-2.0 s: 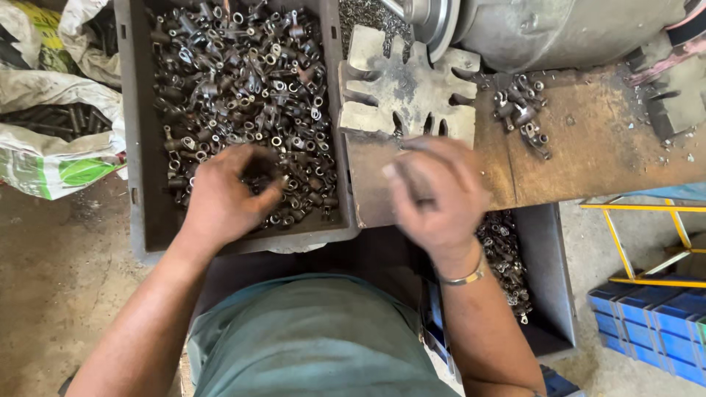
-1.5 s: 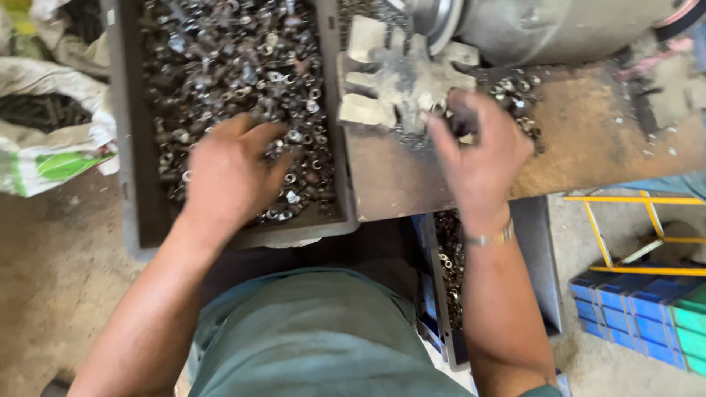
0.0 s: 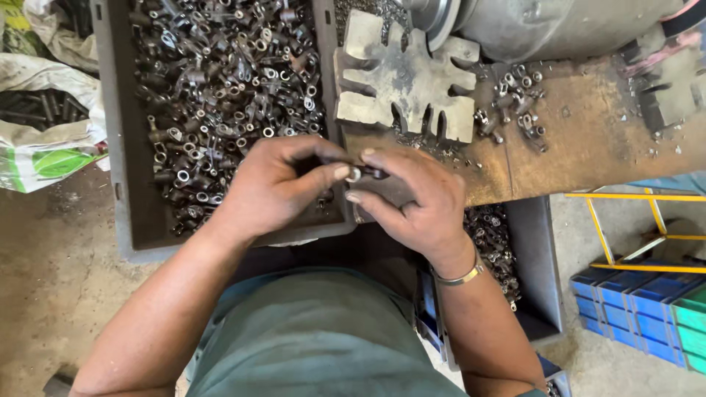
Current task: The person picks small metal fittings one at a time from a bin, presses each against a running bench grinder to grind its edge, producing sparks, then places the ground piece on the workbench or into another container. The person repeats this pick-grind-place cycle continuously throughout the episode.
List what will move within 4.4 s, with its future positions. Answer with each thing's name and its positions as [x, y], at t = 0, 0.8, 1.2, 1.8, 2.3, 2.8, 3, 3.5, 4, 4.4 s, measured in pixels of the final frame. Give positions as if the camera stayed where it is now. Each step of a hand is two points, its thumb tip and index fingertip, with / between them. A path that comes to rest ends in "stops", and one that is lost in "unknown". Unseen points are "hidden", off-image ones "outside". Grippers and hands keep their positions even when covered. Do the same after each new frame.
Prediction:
small dark metal fitting: [363, 172] [445, 66] [449, 55] hidden hidden hidden hidden hidden hidden hidden
small dark metal fitting: hidden hidden hidden [339, 160] [447, 82] [447, 59] [451, 56] hidden hidden hidden
small dark metal fitting: hidden hidden hidden hidden hidden hidden hidden [294, 166] [444, 123] [446, 68]
left hand: [337, 168]/[342, 163] [297, 176]/[291, 168] [292, 176]/[293, 173] [329, 160]/[333, 153] [278, 188]/[288, 173] [271, 198]/[284, 179] [271, 193]/[285, 177] [283, 169]/[288, 155] [290, 209]/[305, 183] [283, 216]/[282, 199]
right hand: [353, 197]/[373, 158] [431, 73]/[461, 70] [439, 62]/[478, 52] [399, 159]/[427, 136] [431, 87]/[462, 77] [438, 67]/[472, 62] [431, 60]/[468, 55] [480, 110]/[505, 112] [419, 124]/[445, 103] [433, 76]/[459, 68]

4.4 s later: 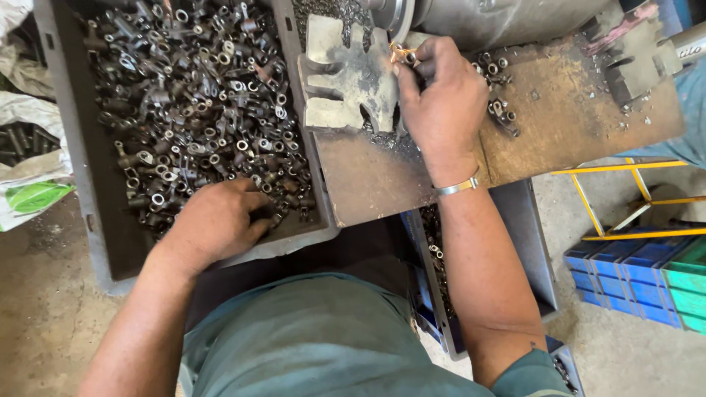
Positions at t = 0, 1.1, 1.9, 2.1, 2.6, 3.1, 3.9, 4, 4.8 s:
small dark metal fitting: [411, 58] [393, 74] hidden hidden hidden hidden hidden hidden hidden
small dark metal fitting: hidden hidden [399, 115] [405, 73] [408, 49] [411, 73] hidden hidden hidden
small dark metal fitting: hidden hidden hidden hidden hidden hidden [369, 140] [403, 89] [389, 37]
left hand: [266, 223]/[264, 206] [246, 225]/[252, 204] [282, 178]/[276, 153] [285, 189]/[275, 184] [276, 203]/[267, 190] [274, 198]/[267, 192] [294, 173]/[290, 137] [279, 168]/[271, 144] [267, 178]/[263, 176]
right hand: [399, 67]/[423, 57] [396, 81]/[409, 74] [376, 111]/[400, 94] [391, 79]/[418, 63] [398, 60]/[431, 49] [394, 82]/[424, 72] [355, 142]/[374, 122] [389, 95]/[413, 78] [379, 50]/[407, 44]

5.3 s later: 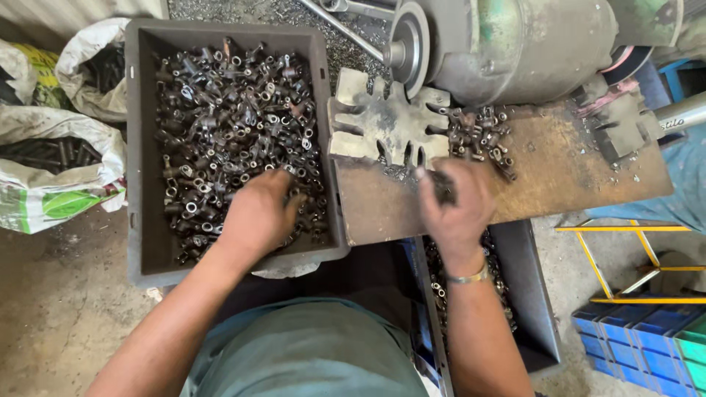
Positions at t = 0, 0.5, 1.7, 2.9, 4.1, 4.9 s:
small dark metal fitting: [293, 192] [366, 171] [424, 107] hidden hidden hidden
small dark metal fitting: hidden hidden hidden [424, 123] [464, 122] hidden
small dark metal fitting: hidden hidden hidden hidden [295, 171] [415, 122]
left hand: [303, 196]/[291, 187] [342, 183]/[349, 169] [288, 192]/[287, 191] [289, 204]/[293, 200] [312, 180]/[303, 161] [317, 209]/[308, 199]
right hand: [420, 164]/[435, 159] [365, 181]/[384, 158] [409, 110]/[435, 101] [422, 133]/[435, 115] [442, 138]/[464, 130] [411, 123]/[433, 111]

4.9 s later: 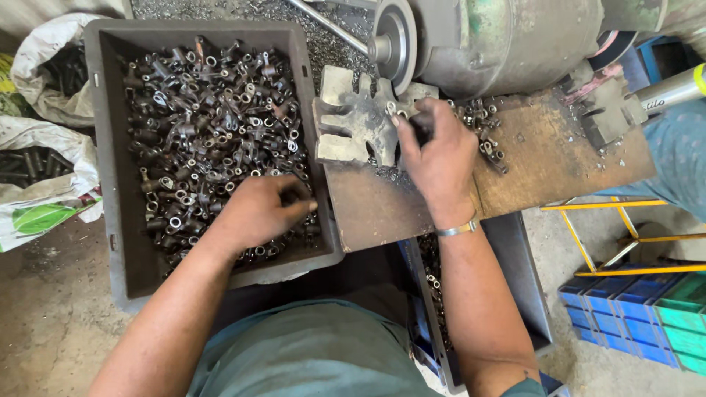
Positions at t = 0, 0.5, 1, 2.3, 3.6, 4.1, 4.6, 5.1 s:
small dark metal fitting: hidden hidden hidden [326, 191] [406, 141] hidden hidden hidden
small dark metal fitting: hidden hidden hidden hidden hidden hidden [394, 172] [405, 128]
left hand: [308, 211]/[297, 201] [289, 239]/[284, 226] [287, 241]/[285, 229] [309, 187]/[315, 169] [284, 166]/[271, 148] [202, 126]/[175, 114] [388, 174]/[387, 154] [256, 132]/[244, 125]
right hand: [399, 118]/[421, 105] [397, 112]/[422, 108] [401, 114]/[425, 109] [328, 203]/[338, 181] [389, 128]/[408, 126] [431, 133]/[448, 128] [383, 192]/[400, 151] [396, 134]/[413, 118]

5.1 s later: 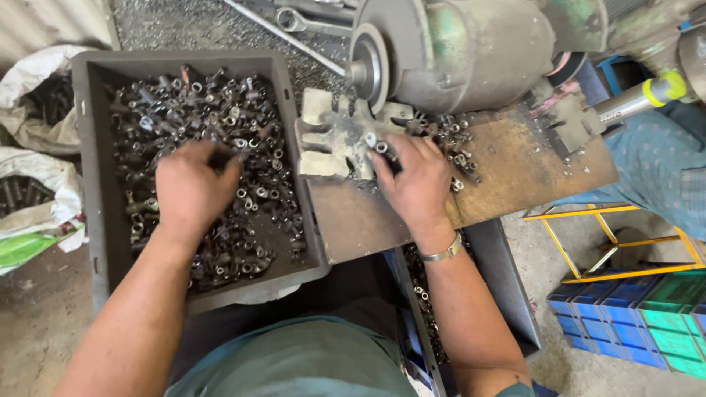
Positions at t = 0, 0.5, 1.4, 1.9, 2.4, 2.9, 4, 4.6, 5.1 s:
small dark metal fitting: [382, 148] [392, 117] hidden hidden hidden hidden hidden hidden hidden
small dark metal fitting: hidden hidden hidden hidden [189, 126] [356, 202] [381, 122] [370, 129] hidden
left hand: [240, 157]/[228, 150] [266, 176]/[255, 170] [198, 115]/[202, 104] [205, 127]/[194, 124] [213, 132]/[188, 110] [335, 226]/[331, 203] [196, 216]/[172, 210] [200, 202]/[183, 195] [333, 207]/[333, 195]
right hand: [374, 154]/[388, 138] [382, 124]/[409, 118] [402, 142]/[406, 116] [455, 154]/[465, 140] [399, 172]/[405, 165] [370, 205]/[381, 188] [373, 134]/[396, 128] [366, 137]/[389, 125] [351, 219]/[361, 199]

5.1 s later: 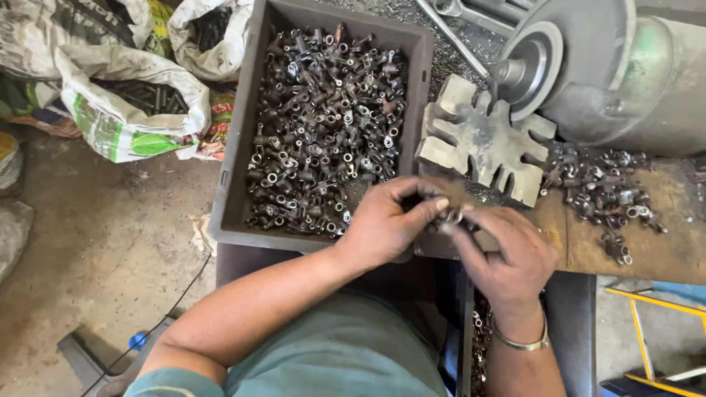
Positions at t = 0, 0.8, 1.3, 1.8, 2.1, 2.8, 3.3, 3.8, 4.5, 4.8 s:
small dark metal fitting: [450, 217] [516, 139] [514, 129] hidden hidden hidden hidden hidden hidden hidden
small dark metal fitting: hidden hidden hidden [328, 174] [441, 202] [524, 134] [504, 124] hidden hidden hidden
small dark metal fitting: hidden hidden hidden hidden hidden hidden hidden [429, 226] [523, 130] [527, 126]
left hand: [441, 204]/[442, 193] [269, 175]/[263, 169] [284, 186]/[283, 159] [351, 182]/[336, 178] [426, 204]/[412, 203] [266, 193]/[289, 179] [284, 174]/[294, 157] [417, 221]/[425, 205] [295, 198]/[283, 190] [294, 204]/[283, 190]
right hand: [451, 222]/[472, 207] [502, 145]/[529, 147] [498, 132]/[526, 132] [442, 216]/[466, 197] [435, 209]/[461, 194] [508, 137]/[540, 140] [490, 138]/[528, 135] [426, 235]/[446, 217] [511, 135]/[542, 137] [509, 128]/[545, 130]

